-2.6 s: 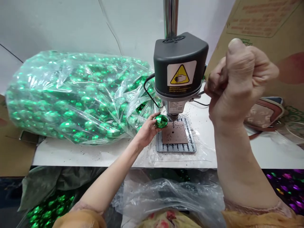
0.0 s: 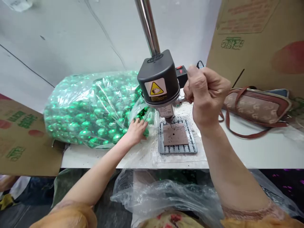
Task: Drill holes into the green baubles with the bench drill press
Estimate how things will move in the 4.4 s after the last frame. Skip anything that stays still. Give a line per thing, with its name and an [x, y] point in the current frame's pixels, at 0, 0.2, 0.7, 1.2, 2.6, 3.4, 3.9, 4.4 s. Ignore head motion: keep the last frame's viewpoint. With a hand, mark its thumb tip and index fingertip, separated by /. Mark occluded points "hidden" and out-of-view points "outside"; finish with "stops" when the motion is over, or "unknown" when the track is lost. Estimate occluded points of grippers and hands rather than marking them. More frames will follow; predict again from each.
drill press feed lever with red grip: [187, 97] [188, 97] [186, 97] [186, 99] [181, 102] [184, 108] [183, 108] [182, 105]
shiny green faceted bauble: hidden hidden [147, 131] [151, 123] [174, 131] [175, 131] [174, 131] [186, 172]
left hand: [145, 136]/[148, 124] [142, 130]/[147, 127] [148, 140]/[149, 140] [154, 129]/[154, 120] [177, 135]/[172, 125] [178, 135]/[173, 125] [178, 135]/[173, 126] [191, 184]/[190, 170]
right hand: [191, 67]/[191, 97] [193, 66]/[191, 97] [192, 69]/[192, 98] [191, 70]/[194, 98] [191, 78]/[196, 104] [196, 115]/[203, 121] [188, 99]/[202, 117] unknown

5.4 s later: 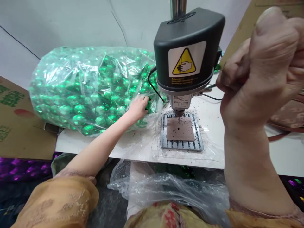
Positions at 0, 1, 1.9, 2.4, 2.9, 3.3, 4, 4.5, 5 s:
drill press feed lever with red grip: [219, 84] [224, 83] [217, 94] [215, 97] [217, 91] [219, 86] [223, 85] [224, 85] [227, 86]
shiny green faceted bauble: [147, 104] [175, 124] [180, 125] [180, 125] [179, 125] [189, 176] hidden hidden hidden
shiny green faceted bauble: hidden [152, 120] [152, 120] [152, 120] [152, 120] [152, 120] [151, 118] [159, 120] [171, 126]
left hand: [150, 111]/[152, 103] [178, 124]/[176, 117] [183, 130]/[179, 118] [183, 130]/[177, 119] [183, 129]/[177, 119] [192, 188]/[196, 180] [156, 122]/[155, 118] [158, 121]/[155, 113] [174, 127]/[163, 120]

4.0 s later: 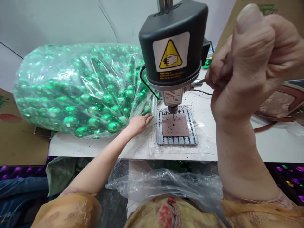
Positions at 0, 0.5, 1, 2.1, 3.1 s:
drill press feed lever with red grip: [208, 79] [210, 79] [212, 81] [213, 79] [206, 89]
shiny green faceted bauble: [147, 117] [153, 117] [166, 123] [175, 121] [175, 121]
left hand: [152, 120]/[150, 116] [153, 119]/[150, 111] [168, 124]/[158, 118] [180, 126]/[173, 116] [179, 127]/[172, 117]

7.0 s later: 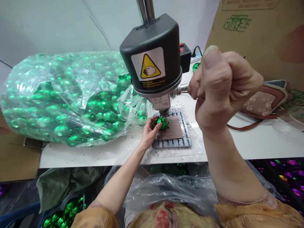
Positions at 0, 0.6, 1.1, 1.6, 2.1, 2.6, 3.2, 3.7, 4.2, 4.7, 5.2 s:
drill press feed lever with red grip: [191, 90] [191, 89] [189, 89] [189, 94] [189, 96] [188, 92] [186, 85] [186, 85] [190, 85] [189, 85] [193, 86]
shiny green faceted bauble: [162, 123] [166, 123] [168, 125] [168, 125] [168, 125] [168, 124] [181, 170] hidden hidden hidden hidden
shiny green faceted bauble: hidden hidden hidden hidden hidden hidden hidden hidden [143, 117] [155, 125] [162, 122]
left hand: [161, 122]/[158, 117] [168, 127]/[162, 118] [173, 129]/[166, 119] [172, 129]/[166, 119] [172, 129]/[166, 119] [172, 129]/[166, 119] [183, 180]/[187, 173] [139, 118]/[145, 114] [145, 120]/[145, 115] [157, 121]/[155, 117] [163, 124]/[165, 116]

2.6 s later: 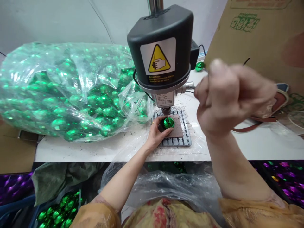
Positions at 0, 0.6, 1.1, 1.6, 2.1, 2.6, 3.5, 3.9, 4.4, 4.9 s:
drill press feed lever with red grip: [196, 90] [196, 82] [197, 82] [200, 82] [199, 82] [205, 83] [207, 83] [201, 87] [196, 92] [195, 95]
shiny green faceted bauble: [169, 123] [179, 168] hidden hidden hidden hidden hidden hidden hidden hidden
shiny green faceted bauble: hidden hidden hidden [143, 115] [156, 123] [162, 121] [169, 124] stops
left hand: [173, 128]/[166, 118] [181, 178]/[186, 172] [140, 116]/[145, 112] [145, 118]/[145, 112] [158, 119]/[155, 115] [164, 123]/[166, 115] [173, 129]/[168, 118] stops

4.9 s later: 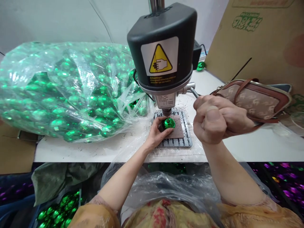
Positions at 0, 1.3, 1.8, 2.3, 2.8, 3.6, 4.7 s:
drill press feed lever with red grip: [197, 96] [201, 86] [201, 85] [211, 79] [238, 75] [221, 80] [220, 82]
shiny green faceted bauble: hidden [134, 100] [172, 112] [188, 103] [204, 94] [163, 129] [168, 124]
left hand: [174, 128]/[167, 119] [132, 109]/[133, 106] [148, 114]/[152, 105] [186, 157]/[187, 157] [220, 98]/[218, 92] [160, 125]/[161, 122] [172, 127]/[165, 118]
right hand: [202, 112]/[217, 126] [232, 31]/[222, 89] [232, 35]/[219, 90] [235, 33]/[220, 90] [221, 36]/[231, 84] [235, 38]/[220, 92] unknown

